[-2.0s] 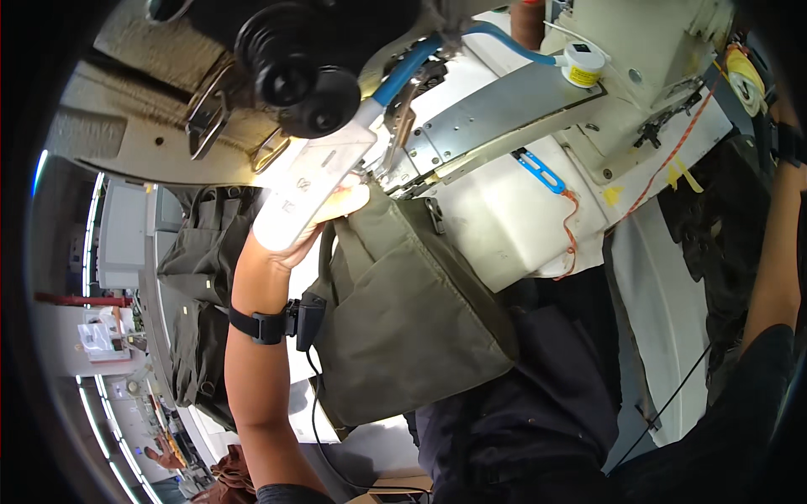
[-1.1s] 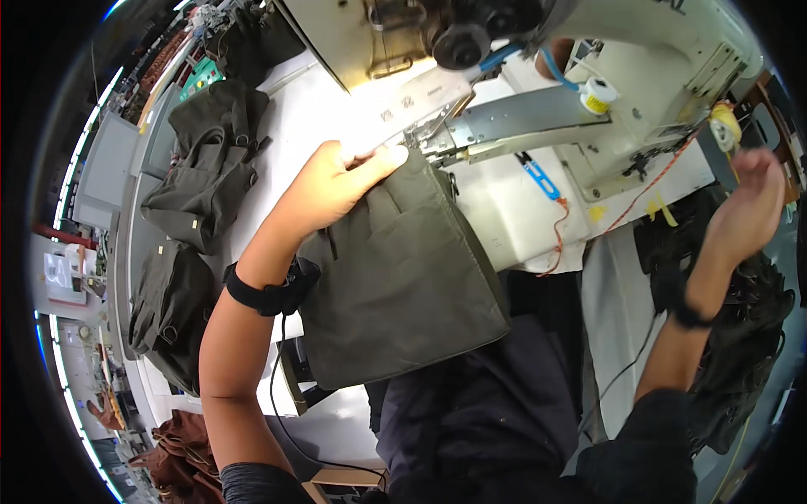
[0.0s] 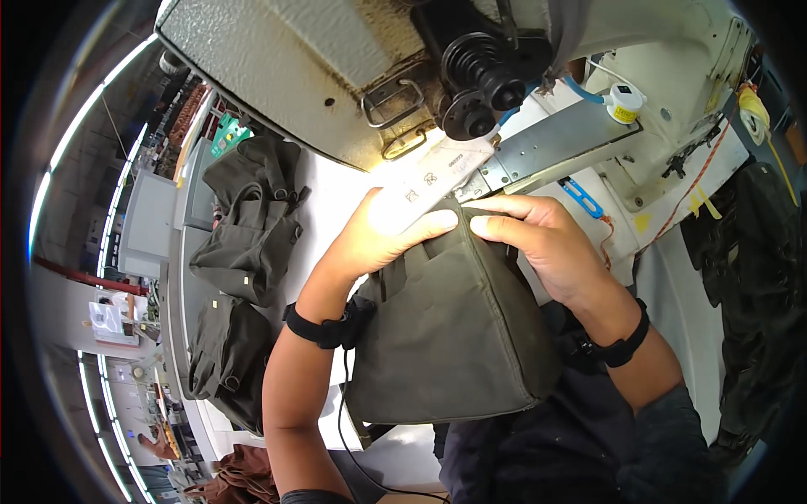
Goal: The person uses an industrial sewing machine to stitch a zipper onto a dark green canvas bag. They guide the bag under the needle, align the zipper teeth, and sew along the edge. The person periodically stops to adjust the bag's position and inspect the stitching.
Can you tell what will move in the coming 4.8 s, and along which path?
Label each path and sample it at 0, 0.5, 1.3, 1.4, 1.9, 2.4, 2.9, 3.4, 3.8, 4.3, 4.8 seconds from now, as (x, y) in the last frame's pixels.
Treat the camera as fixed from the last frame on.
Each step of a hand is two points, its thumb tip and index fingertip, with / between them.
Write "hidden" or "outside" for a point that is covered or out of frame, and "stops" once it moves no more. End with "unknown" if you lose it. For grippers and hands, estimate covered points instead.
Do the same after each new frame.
dark green canvas bag with zipper: (448, 321) (455, 320) (473, 309) (472, 308) (474, 308) (475, 301) (398, 297) (421, 246) (361, 241) (369, 233) (371, 241)
left hand: (449, 225)/(446, 193) (456, 221)/(451, 192) (465, 226)/(451, 150) (464, 225)/(450, 143) (460, 221)/(452, 142) (450, 214)/(446, 156) (324, 216)/(328, 191) (430, 285)/(416, 219) (434, 268)/(448, 224) (448, 268)/(453, 218) (457, 274)/(461, 219)
right hand: (479, 223)/(456, 213) (478, 220)/(473, 217) (490, 194)/(493, 173) (488, 189)/(493, 174) (484, 184)/(496, 178) (484, 180)/(496, 177) (471, 251)/(484, 233) (459, 258)/(467, 238) (479, 217)/(474, 239) (476, 201)/(481, 241) (484, 217)/(485, 241)

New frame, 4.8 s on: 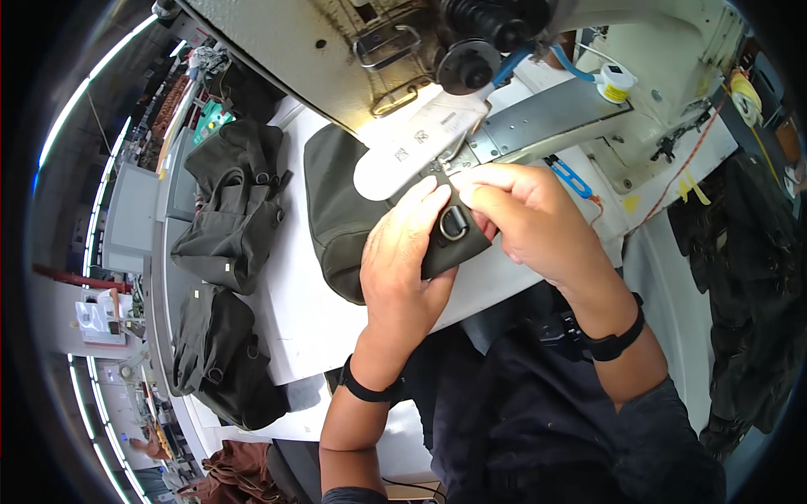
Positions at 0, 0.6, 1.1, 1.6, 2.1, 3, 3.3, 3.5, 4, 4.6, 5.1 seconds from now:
dark green canvas bag with zipper: (353, 217) (350, 216) (400, 213) (369, 212) (369, 219) (349, 192) (355, 206) (368, 212) (366, 214) (352, 193) (347, 175)
left hand: (443, 252)/(447, 192) (439, 244)/(420, 198) (424, 231)/(406, 195) (444, 206)/(428, 199) (445, 211)/(436, 207) (413, 166)/(410, 164) (422, 207)/(420, 182) (439, 250)/(439, 209) (434, 236)/(442, 200) (432, 229)/(437, 188) (411, 224)/(430, 196)
right hand: (471, 191)/(473, 215) (474, 192)/(455, 205) (450, 221)/(452, 216) (457, 225)/(459, 218) (467, 236)/(467, 236) (451, 184)/(464, 204) (469, 215)/(457, 206) (464, 221)/(460, 230) (467, 206)/(458, 221) (466, 181)/(463, 204) (505, 147)/(490, 133)

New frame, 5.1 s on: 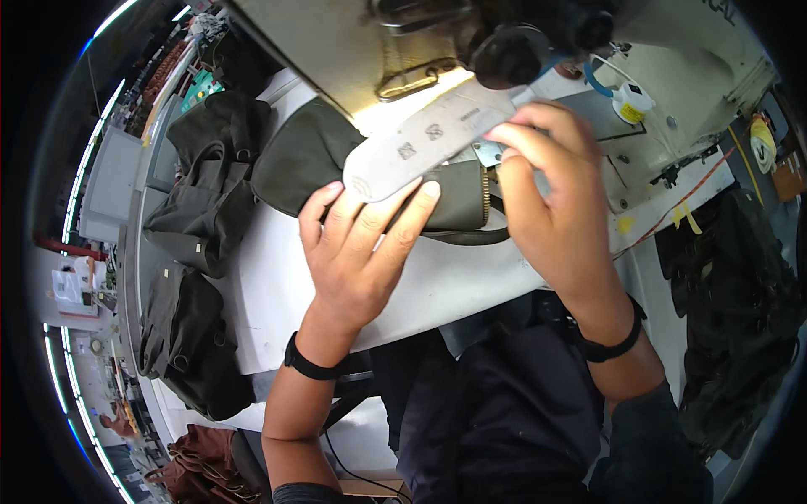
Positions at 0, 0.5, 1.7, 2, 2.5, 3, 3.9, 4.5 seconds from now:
dark green canvas bag with zipper: (334, 164) (342, 168) (349, 167) (346, 165) (339, 159) (339, 155) (424, 174) (426, 156)
left hand: (397, 223)/(422, 196) (409, 217)/(429, 193) (413, 214)/(431, 189) (413, 212)/(429, 186) (411, 215)/(432, 188) (407, 222)/(429, 188) (427, 203)/(407, 150) (405, 201)/(425, 183)
right hand: (512, 154)/(497, 136) (493, 148)/(473, 140) (473, 189)/(461, 164) (475, 184)/(461, 161) (472, 184)/(463, 160) (471, 184)/(465, 159) (474, 176)/(478, 159) (449, 124)/(474, 104)

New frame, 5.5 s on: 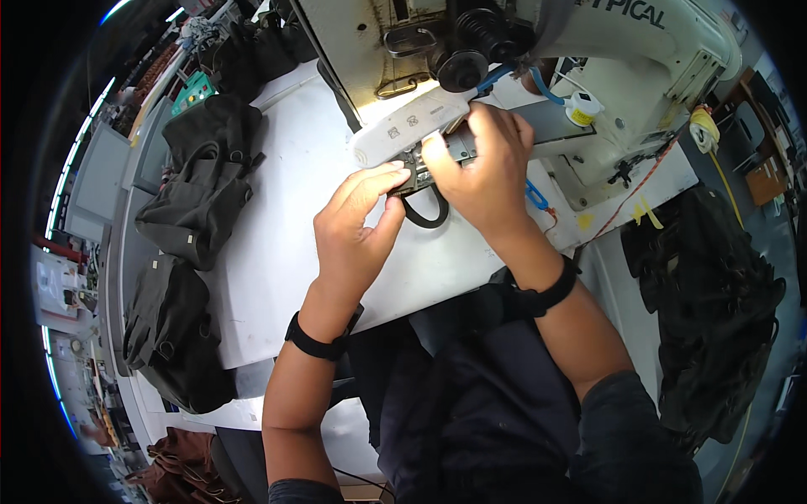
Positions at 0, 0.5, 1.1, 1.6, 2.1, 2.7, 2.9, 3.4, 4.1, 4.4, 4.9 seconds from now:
dark green canvas bag with zipper: (406, 164) (399, 153) (396, 141) (394, 143) (394, 140) (399, 148) (401, 143) (394, 157) (393, 157) (388, 159) (394, 164)
left hand: (393, 196)/(404, 173) (393, 205)/(411, 178) (395, 194)/(401, 173) (391, 184)/(390, 171) (393, 189)/(388, 171) (400, 190)/(409, 178) (390, 195)/(394, 174) (387, 195)/(382, 158) (376, 201)/(402, 179) (377, 207)/(402, 184) (381, 215)/(406, 186)
right hand: (429, 138)/(452, 116) (434, 197)/(418, 185) (415, 197)/(400, 196) (413, 190)/(407, 197) (410, 194)/(402, 194) (415, 194)/(404, 198) (414, 194)/(401, 197) (416, 192)/(407, 195) (413, 198)/(395, 198) (413, 201)/(397, 202) (410, 204)/(396, 199)

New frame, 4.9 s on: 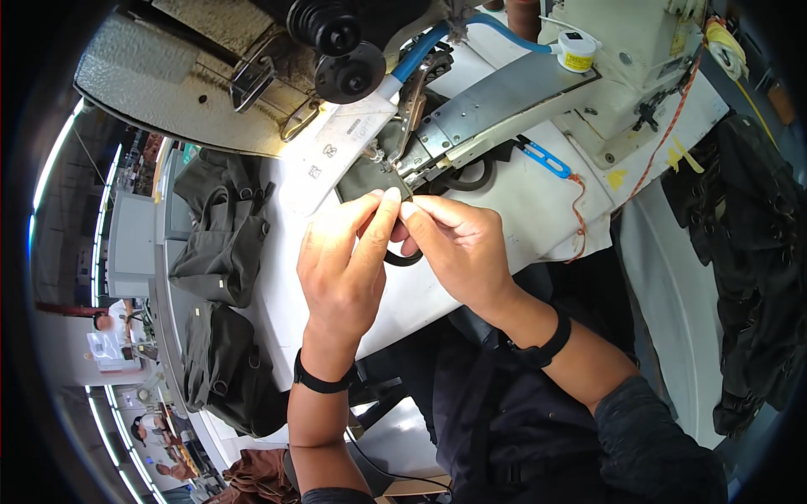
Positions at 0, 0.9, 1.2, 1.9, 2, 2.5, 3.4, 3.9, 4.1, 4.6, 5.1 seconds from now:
left hand: (379, 229)/(392, 195) (383, 217)/(391, 192) (374, 218)/(384, 193) (375, 211)/(384, 190) (375, 206)/(383, 187) (375, 203)/(381, 189) (372, 194)/(376, 180) (358, 196)/(372, 179) (361, 198)/(375, 179) (357, 200)/(373, 181) (358, 190)/(371, 175)
right hand: (404, 212)/(390, 209) (413, 195)/(400, 202) (404, 192)/(400, 207) (409, 182)/(401, 199) (410, 177)/(400, 197) (403, 185)/(395, 201) (422, 178)/(419, 193) (403, 136)/(424, 165) (402, 138)/(430, 167) (403, 138)/(413, 163) (401, 134)/(417, 164)

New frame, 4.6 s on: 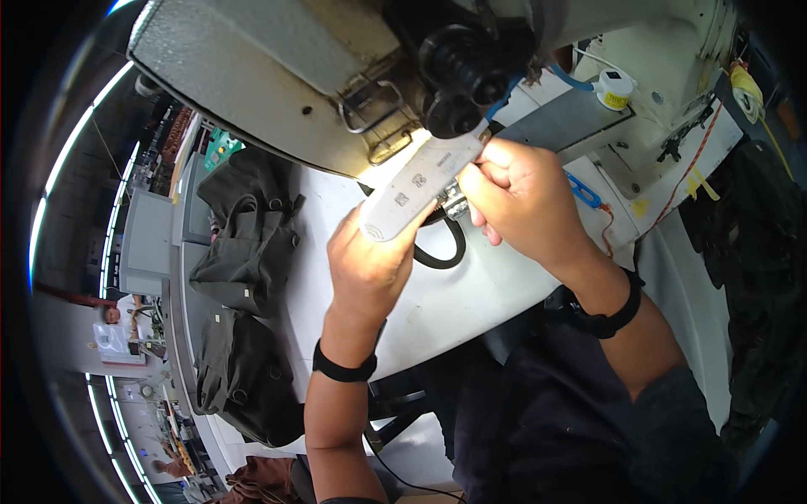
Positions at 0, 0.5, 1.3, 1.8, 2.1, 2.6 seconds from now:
dark green canvas bag with zipper: (426, 212) (429, 210) (408, 190) (355, 211) (352, 230) (353, 227)
left hand: (406, 220)/(426, 204) (408, 210)/(424, 197) (398, 203)/(409, 162) (398, 255)/(416, 220) (409, 265)/(423, 225) (316, 250)/(301, 225)
right hand: (461, 165)/(468, 189) (460, 161)/(472, 191) (462, 159)/(459, 177) (462, 161)/(460, 183) (456, 162)/(462, 190) (472, 224)/(462, 234)

